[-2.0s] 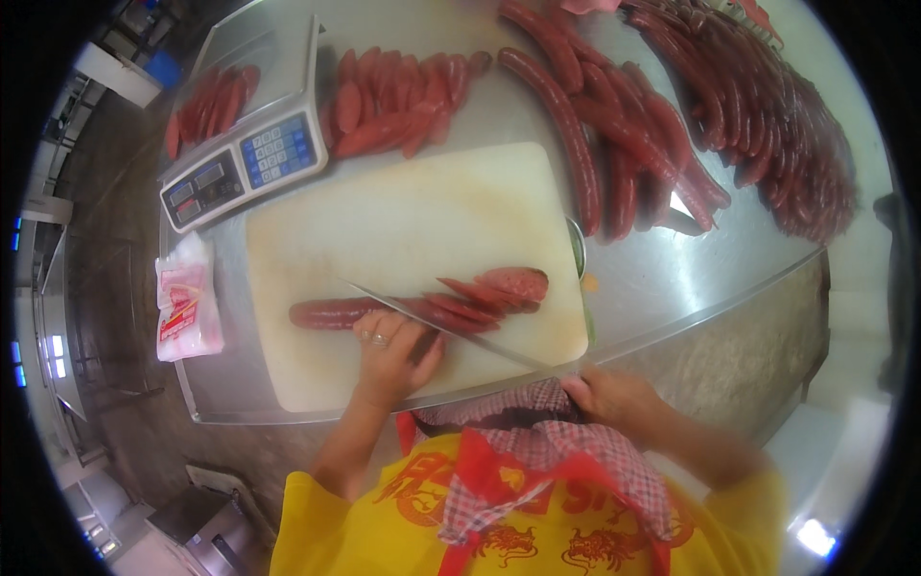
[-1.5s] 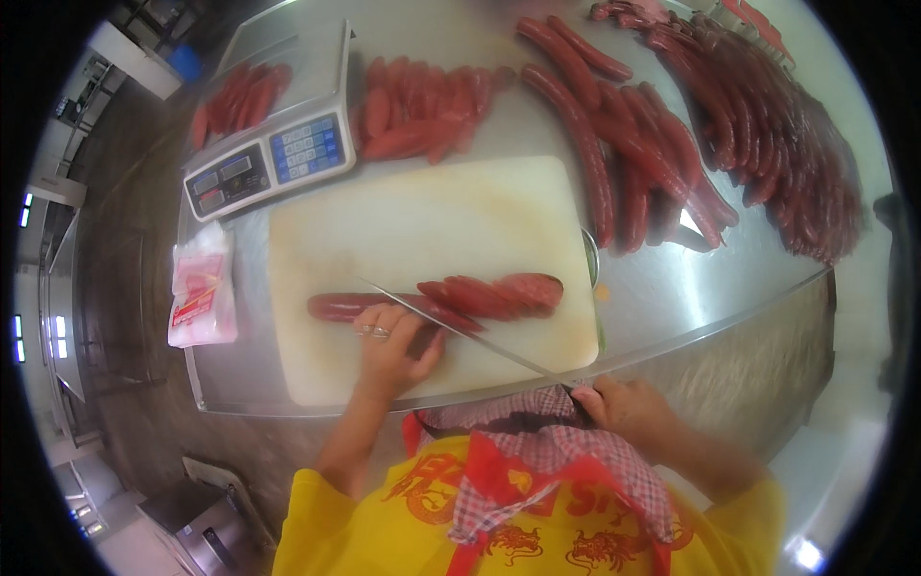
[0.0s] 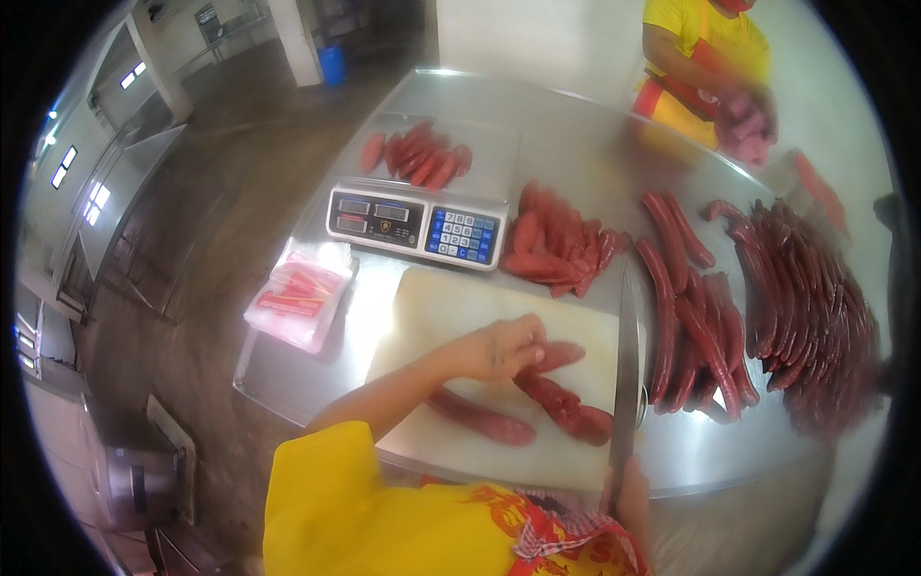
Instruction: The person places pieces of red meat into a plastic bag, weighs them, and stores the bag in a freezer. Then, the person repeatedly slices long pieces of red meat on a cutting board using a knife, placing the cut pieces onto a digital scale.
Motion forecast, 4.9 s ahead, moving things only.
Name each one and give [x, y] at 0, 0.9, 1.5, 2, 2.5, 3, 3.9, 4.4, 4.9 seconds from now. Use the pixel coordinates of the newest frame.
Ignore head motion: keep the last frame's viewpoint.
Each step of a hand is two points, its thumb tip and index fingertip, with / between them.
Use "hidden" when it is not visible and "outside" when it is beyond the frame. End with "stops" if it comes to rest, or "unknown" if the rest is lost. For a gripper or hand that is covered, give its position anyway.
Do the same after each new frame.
long kitchen knife: [626, 389] [610, 396] [603, 400] [611, 393] [620, 392] [622, 392] [659, 401] [669, 405] [657, 398]
oval sausage slice: [553, 354] [458, 161] [466, 164] stops
oval sausage slice: hidden hidden [420, 145] [533, 244] [540, 236] [550, 242] hidden hidden hidden
small bunch of sausage slices: [566, 408] [566, 408] [566, 408] [566, 408] [566, 408] [566, 408] [571, 398] [564, 327] [575, 252]
left hand: [537, 356]/[536, 345] [451, 168]/[441, 162] [439, 132]/[433, 133] [552, 241]/[539, 243] [554, 234]/[546, 237] [573, 256]/[563, 242] [580, 441]/[604, 369] [595, 356]/[602, 327] [595, 275]/[601, 238]
right hand: [639, 452]/[609, 483] [621, 463]/[597, 493] [620, 458]/[594, 489] [632, 458]/[604, 491] [637, 460]/[606, 492] [636, 457]/[605, 487] [663, 471]/[629, 496] [671, 467]/[635, 492] [661, 467]/[628, 493]

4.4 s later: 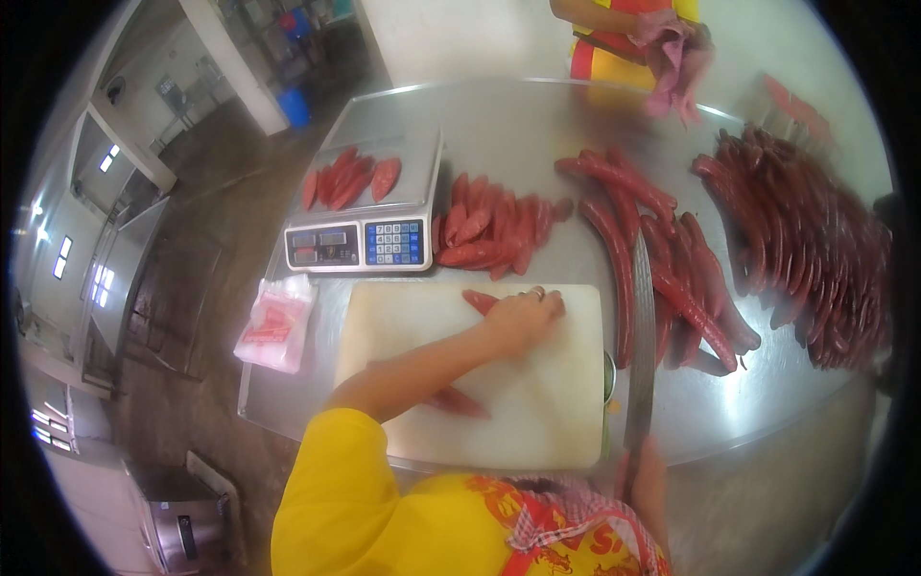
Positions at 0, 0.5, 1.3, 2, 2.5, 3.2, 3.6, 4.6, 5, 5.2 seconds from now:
long kitchen knife: [642, 367] [625, 361] [591, 369] [583, 447] [540, 413] [537, 436] [478, 385] [474, 394] [503, 428] [455, 388]
partly cut red sausage: [432, 395] [432, 395] [495, 398] [497, 394] [482, 388] [471, 387] [464, 385] [455, 382] [450, 384] [440, 374]
small bunch of sausage slices: [515, 307] [495, 232] [490, 229] hidden hidden hidden hidden hidden hidden hidden
left hand: [553, 329]/[555, 299] [518, 249]/[517, 211] [520, 419]/[507, 382] [519, 416]/[513, 411] [502, 409]/[500, 403] [478, 408]/[475, 401] [471, 408]/[466, 397] [456, 400]/[453, 391] stops
right hand: [655, 435]/[623, 466] [640, 435]/[612, 468] [621, 431]/[603, 463] [647, 492]/[668, 501] [590, 448]/[603, 461] [600, 478]/[619, 484] [534, 429]/[558, 447] [511, 437]/[531, 442] [549, 467]/[573, 477] [499, 433]/[516, 427]

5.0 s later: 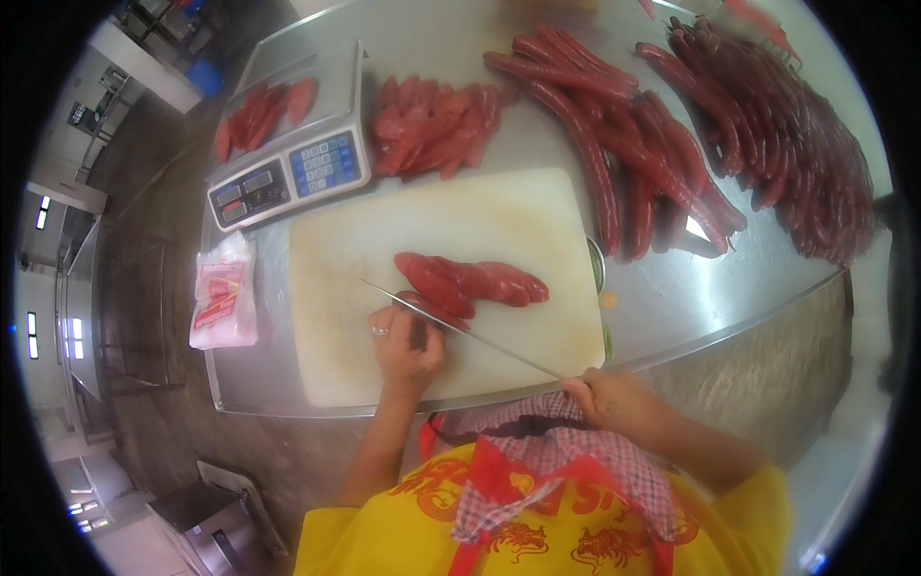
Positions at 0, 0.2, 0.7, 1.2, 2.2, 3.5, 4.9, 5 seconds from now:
long kitchen knife: [492, 346] [428, 311] [601, 258] [630, 251] [688, 270] [583, 324] [488, 308] [470, 302]
long curved red sausage: [591, 156] [591, 156] [591, 156] [591, 156] [591, 140] [457, 309] [422, 318] [415, 321]
bunch of sausage slices: [469, 282] [469, 282] [464, 274] [423, 112] [428, 116] hidden hidden hidden
left hand: [425, 323]/[420, 313] [429, 324]/[422, 315] [526, 305]/[425, 258] [475, 117]/[434, 87] [604, 124]/[590, 123] [500, 333]/[505, 322] [500, 341]/[497, 337] [502, 345]/[499, 341]
right hand: [555, 381]/[581, 387] [488, 352]/[504, 340] [651, 319]/[638, 365] [667, 336]/[639, 375] [697, 356]/[654, 381] [661, 348]/[679, 354] [561, 347]/[577, 352] [543, 339]/[562, 342]

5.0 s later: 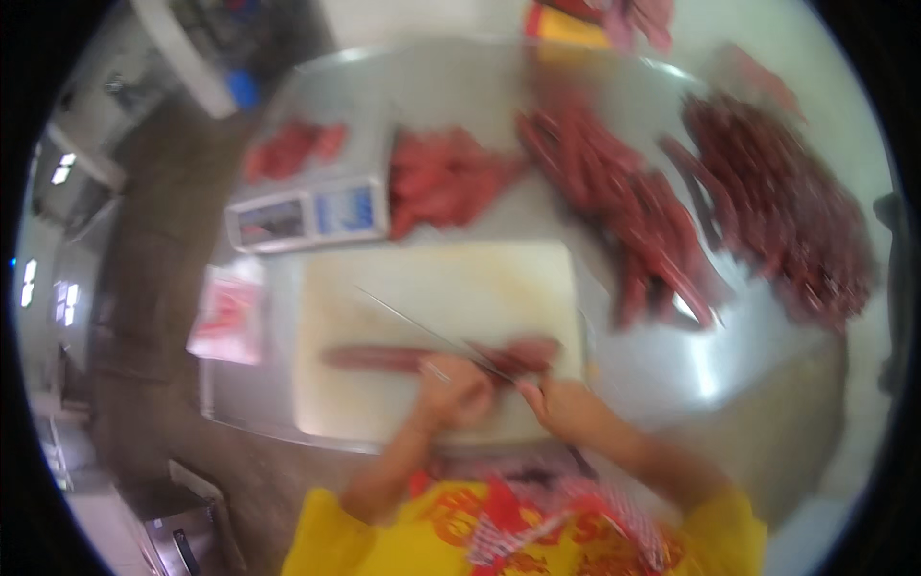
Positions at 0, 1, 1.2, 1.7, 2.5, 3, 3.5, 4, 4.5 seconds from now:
long kitchen knife: [463, 350] [458, 351] [493, 380] [455, 363] [456, 377] [470, 390] [469, 397] [435, 386] [402, 372]
long curved red sausage: [410, 360] [402, 351] [398, 354] [390, 356] [377, 355] [368, 354] [357, 355] [353, 356] [346, 354]
left hand: [488, 392]/[485, 388] [465, 379]/[460, 369] [453, 377]/[444, 365] [442, 377]/[433, 368] [426, 378]/[416, 368] [408, 375]/[399, 366] [389, 377]/[381, 368] [375, 372]/[369, 363] [359, 372]/[354, 363]
right hand: [527, 391]/[545, 397] [512, 384]/[538, 397] [572, 418]/[595, 435] [527, 402]/[556, 413] [501, 408]/[529, 419] [531, 435]/[550, 434] [535, 445]/[562, 441] [498, 434]/[521, 426] [451, 413]/[481, 415]

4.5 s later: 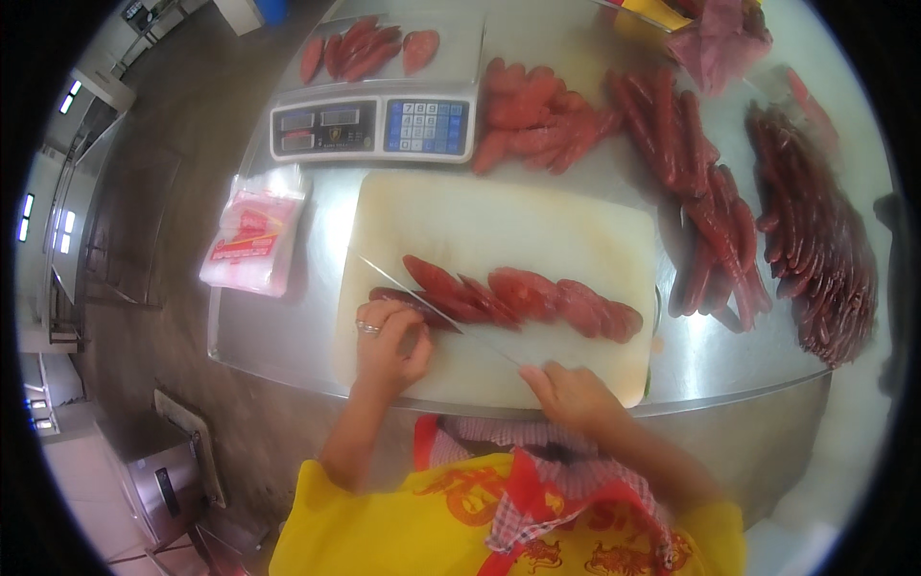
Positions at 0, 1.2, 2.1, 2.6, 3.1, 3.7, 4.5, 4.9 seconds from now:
long kitchen knife: [468, 331] [497, 356] [693, 310] [699, 313] [735, 327] [759, 354] [646, 332] [646, 358]
long red sausage with string: [724, 259] [724, 259] [724, 259] [724, 259] [724, 259] [716, 271] [558, 320] [545, 321]
large bunch of sausage slices: [521, 298] [521, 298] [512, 251] [527, 136] [536, 132] [545, 134] stops
left hand: [422, 328]/[421, 318] [390, 309]/[380, 292] [628, 295]/[560, 235] [586, 150]/[552, 94] [590, 177]/[568, 122] [714, 229]/[697, 216] [566, 341]/[583, 318] [579, 351]/[583, 338]
right hand: [525, 384]/[547, 387] [560, 386]/[572, 403] [722, 362]/[700, 399] [718, 380]/[685, 413] [736, 396]/[698, 422] [744, 424]/[704, 439] [695, 378]/[683, 390] [701, 389]/[709, 396]

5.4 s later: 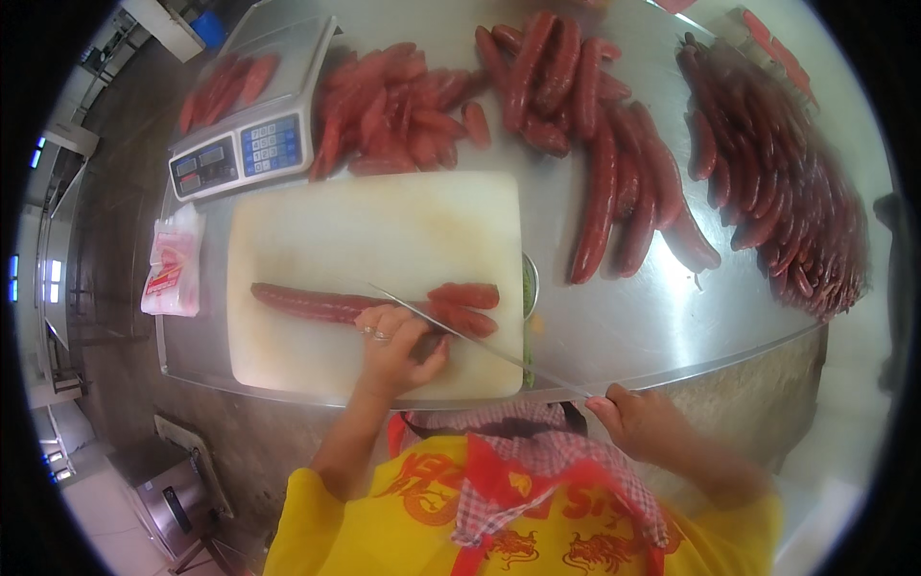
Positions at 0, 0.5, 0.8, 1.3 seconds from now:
long kitchen knife: [504, 356] [481, 349] [417, 303] [423, 303]
long red sausage with string: [348, 310] [339, 314] [337, 313] [324, 309]
left hand: [440, 337]/[427, 328] [418, 328]/[405, 317] stops
right hand: [588, 401]/[608, 406] [556, 397]/[575, 395] [481, 336]/[508, 350] [479, 358]/[505, 359]

